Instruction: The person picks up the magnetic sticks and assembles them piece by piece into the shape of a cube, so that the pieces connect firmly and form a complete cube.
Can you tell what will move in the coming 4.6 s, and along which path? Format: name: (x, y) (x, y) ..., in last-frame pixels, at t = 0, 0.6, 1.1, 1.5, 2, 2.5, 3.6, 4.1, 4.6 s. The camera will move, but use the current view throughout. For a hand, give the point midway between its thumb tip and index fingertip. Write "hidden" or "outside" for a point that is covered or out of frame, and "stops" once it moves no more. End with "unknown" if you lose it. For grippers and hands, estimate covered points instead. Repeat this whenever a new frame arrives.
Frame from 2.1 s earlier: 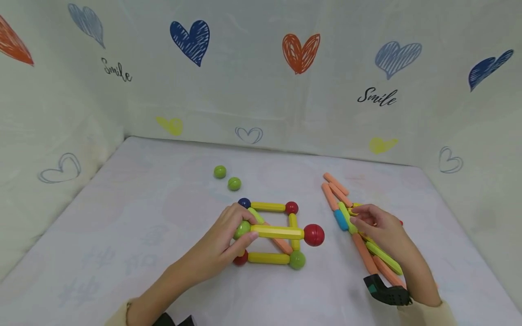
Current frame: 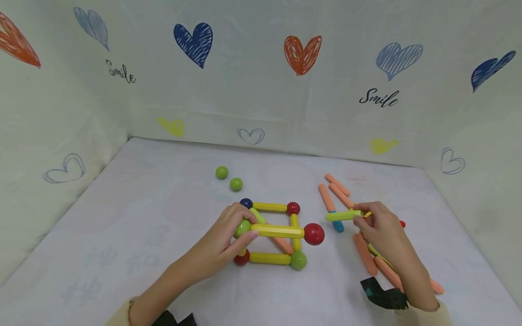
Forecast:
long lime magnetic stick: (345, 216) (312, 249) (306, 251) stops
right hand: (353, 216) (317, 246) (306, 248) (303, 248) (304, 249) (322, 240) (338, 226) (333, 219) (333, 219)

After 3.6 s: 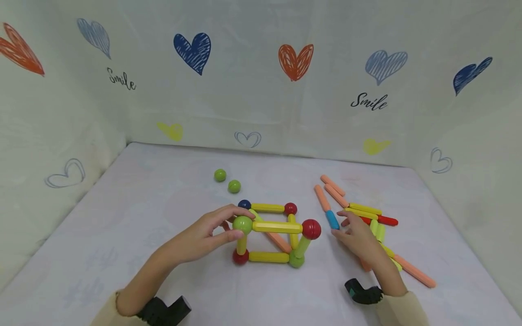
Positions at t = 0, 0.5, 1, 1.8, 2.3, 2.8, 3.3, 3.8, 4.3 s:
short blue magnetic stick: (332, 220) (332, 218) (330, 215) (322, 211) (324, 213) (265, 252) (259, 238) stops
right hand: (334, 225) (328, 218) (329, 218) (324, 217) (323, 223) (264, 262) (257, 246) (262, 249) (306, 243)

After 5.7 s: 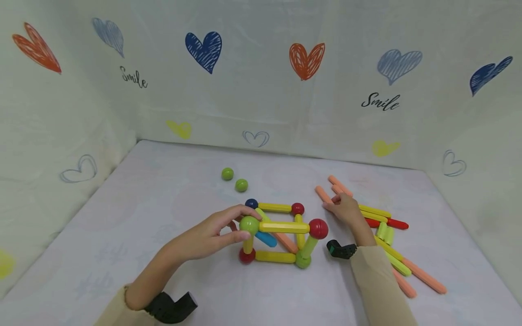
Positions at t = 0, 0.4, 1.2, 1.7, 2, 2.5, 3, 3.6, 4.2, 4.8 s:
magnetic stick-and-ball frame: (278, 233) (278, 233) (277, 233) (277, 232) (277, 233) (277, 232) (277, 231) (277, 232) (277, 232) (283, 218)
long lime magnetic stick: (309, 247) (309, 247) (309, 247) (309, 247) (309, 247) (309, 247) (309, 247) (309, 247) (309, 247) (296, 242)
short blue magnetic stick: (266, 238) (266, 238) (266, 238) (266, 238) (266, 238) (266, 238) (266, 238) (266, 238) (266, 238) (265, 204)
long peach magnetic stick: (324, 197) (337, 194) (308, 248) (292, 260) (292, 260) (284, 253) (283, 248) (286, 250) (286, 250) (277, 231)
left hand: (252, 229) (253, 230) (253, 229) (253, 229) (253, 229) (252, 229) (251, 229) (250, 226) (244, 263) (249, 220)
right hand: (327, 204) (336, 199) (308, 260) (291, 271) (291, 270) (285, 264) (283, 257) (316, 262) (293, 208) (316, 221)

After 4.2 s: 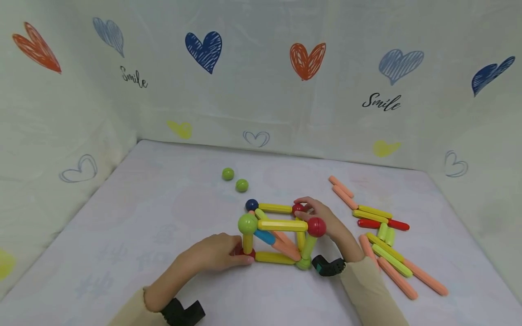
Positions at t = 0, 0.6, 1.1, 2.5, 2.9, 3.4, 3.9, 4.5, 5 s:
magnetic stick-and-ball frame: (277, 233) (284, 219) (285, 207) (278, 207) stops
long lime magnetic stick: (308, 247) (297, 243) (278, 225) (257, 222) stops
short blue magnetic stick: (264, 236) (266, 205) (269, 182) hidden hidden hidden hidden hidden hidden
long peach magnetic stick: (286, 251) (277, 232) (268, 210) hidden hidden hidden hidden hidden hidden
left hand: (244, 264) (249, 221) (252, 196) (261, 211) stops
right hand: (293, 209) (316, 222) (313, 228) (304, 233) (304, 233) (310, 226) (348, 204) (349, 209) (356, 200)

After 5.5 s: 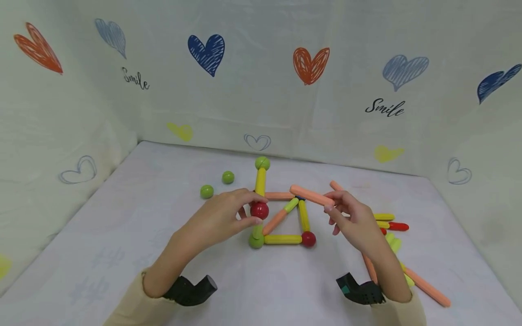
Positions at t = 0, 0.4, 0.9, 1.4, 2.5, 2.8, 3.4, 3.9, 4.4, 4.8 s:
long peach magnetic stick: (312, 197) (295, 211) stops
green magnetic ball: (206, 191) (206, 191) (206, 191) hidden (211, 198) (223, 212) (247, 254) (272, 255) stops
left hand: (259, 217) (262, 216) (263, 217) (246, 193) (208, 199) (220, 215) (247, 259) (273, 262) (253, 231) (268, 205)
right hand: (322, 204) (307, 217) stops

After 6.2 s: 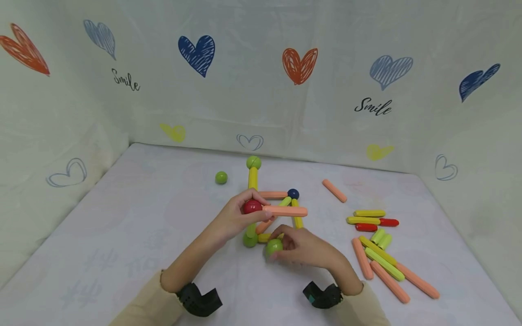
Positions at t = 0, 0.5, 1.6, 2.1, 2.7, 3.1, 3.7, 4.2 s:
green magnetic ball: (274, 247) (320, 213) (316, 210) stops
long yellow magnetic stick: (364, 220) (364, 220) (364, 220) (363, 221) (369, 211) (358, 205) (343, 209) (310, 222)
short red magnetic stick: (389, 222) (389, 222) (389, 222) (389, 222) (365, 224) (351, 225) (351, 233) hidden
right hand: (269, 251) (316, 214) (355, 202) (354, 222) (360, 211) (356, 197) (341, 202) (306, 220)

